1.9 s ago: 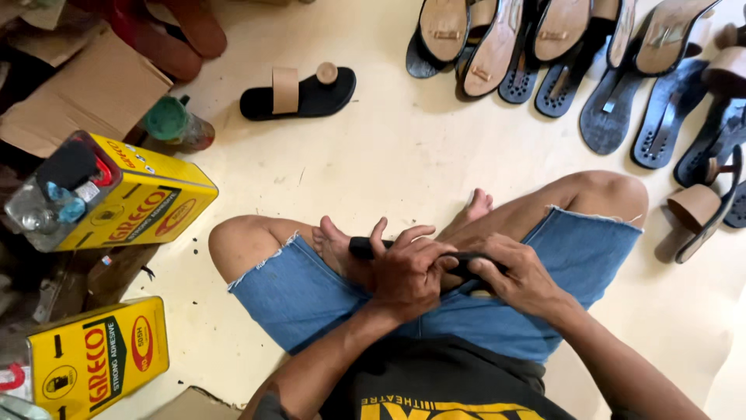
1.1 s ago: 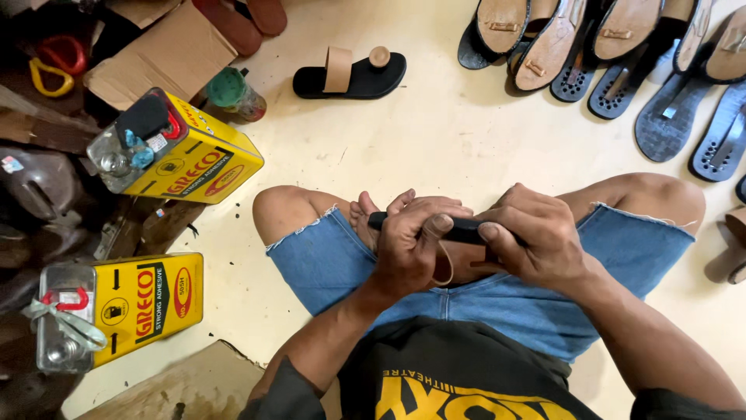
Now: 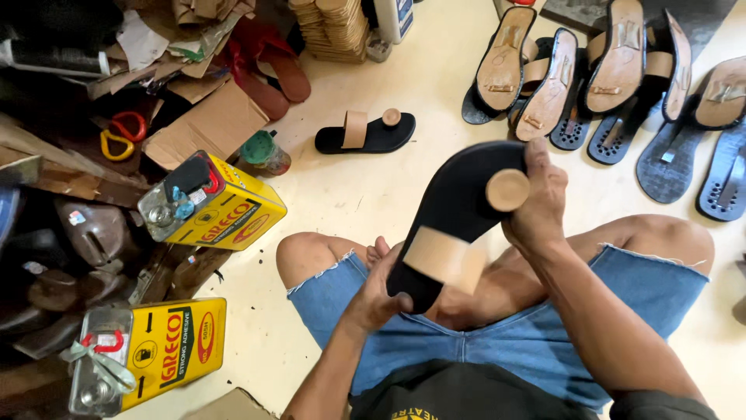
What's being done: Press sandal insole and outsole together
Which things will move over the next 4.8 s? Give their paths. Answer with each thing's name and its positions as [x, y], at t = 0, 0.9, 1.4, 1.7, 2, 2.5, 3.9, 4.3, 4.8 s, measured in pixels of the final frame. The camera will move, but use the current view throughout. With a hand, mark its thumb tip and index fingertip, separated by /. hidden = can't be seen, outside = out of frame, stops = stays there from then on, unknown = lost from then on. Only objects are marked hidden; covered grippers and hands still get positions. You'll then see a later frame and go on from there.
black sandal with tan strap and toe knob: [457, 222] [470, 286] [439, 248] [429, 259] [426, 260] [401, 299] [455, 249] [425, 214] [428, 205]
left hand: [393, 258]/[416, 216] [433, 335]/[447, 315] [428, 282]/[424, 266] [405, 275]/[400, 247] [399, 358]/[424, 273] [369, 268]/[384, 248] [410, 270]/[437, 245] [435, 281]/[413, 212] [429, 267]/[417, 213]
right hand: [534, 142]/[515, 178] [468, 253]/[456, 283] [445, 207]/[449, 221] [448, 243]/[438, 223] [458, 223]/[450, 235] [441, 255]/[437, 270] [491, 177]/[471, 197] [496, 212]/[440, 214] [409, 221]/[422, 232]

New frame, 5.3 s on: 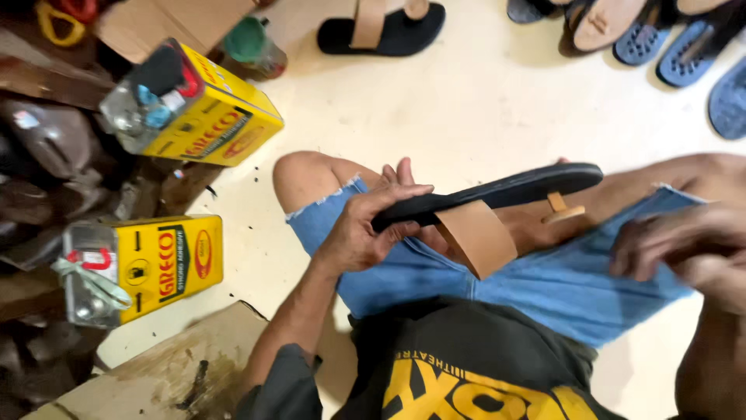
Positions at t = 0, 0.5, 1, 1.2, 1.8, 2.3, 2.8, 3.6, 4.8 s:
black sandal with tan strap and toe knob: [484, 201] [486, 243] [490, 250] [496, 245] [510, 250] [507, 236] [513, 237] [489, 235] [465, 115]
left hand: [418, 224]/[426, 189] [463, 231]/[495, 205] [487, 234]/[497, 235] [495, 236]/[502, 229] [500, 249]/[512, 231] [470, 217]/[475, 203] [452, 188]/[464, 185] [487, 232]/[491, 209] [397, 165]/[398, 158]
right hand: [682, 265]/[639, 243] [504, 240]/[499, 215] [503, 246]/[501, 231] [514, 242]/[510, 223] [535, 250]/[526, 230] [567, 233]/[552, 225] [579, 236]/[554, 230] [506, 231]/[492, 221] [596, 85]/[531, 92]

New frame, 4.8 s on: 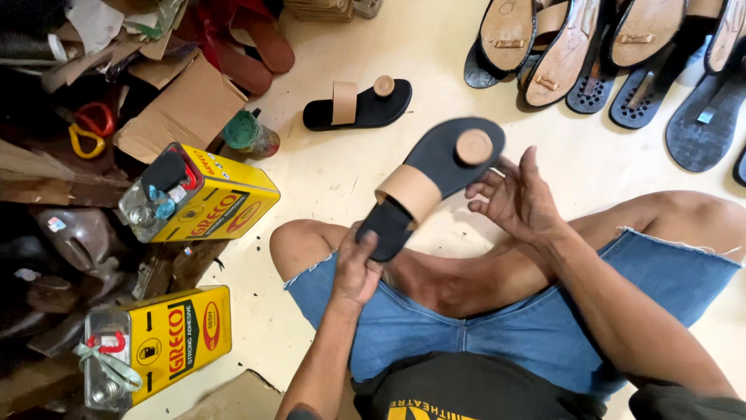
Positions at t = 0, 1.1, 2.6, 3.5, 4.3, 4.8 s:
black sandal with tan strap and toe knob: [429, 181] [467, 175] [415, 181] [334, 141] [334, 151] [334, 151]
black sandal with tan strap and toe knob: [357, 105] [357, 105] [339, 126] [322, 99] stops
tan insole with black edge and strap: [508, 31] [508, 31] [508, 31] [508, 31] [508, 31] [520, 4]
left hand: [373, 231]/[375, 224] [366, 151]/[355, 131] [348, 174]/[336, 167] [324, 136]/[316, 139] [408, 135]/[410, 129] [513, 42]/[495, 54]
right hand: [534, 149]/[481, 159] [544, 135]/[535, 137] [454, 197]/[449, 189] [347, 166]/[356, 146] [484, 149]/[484, 141] [467, 166]/[463, 158]

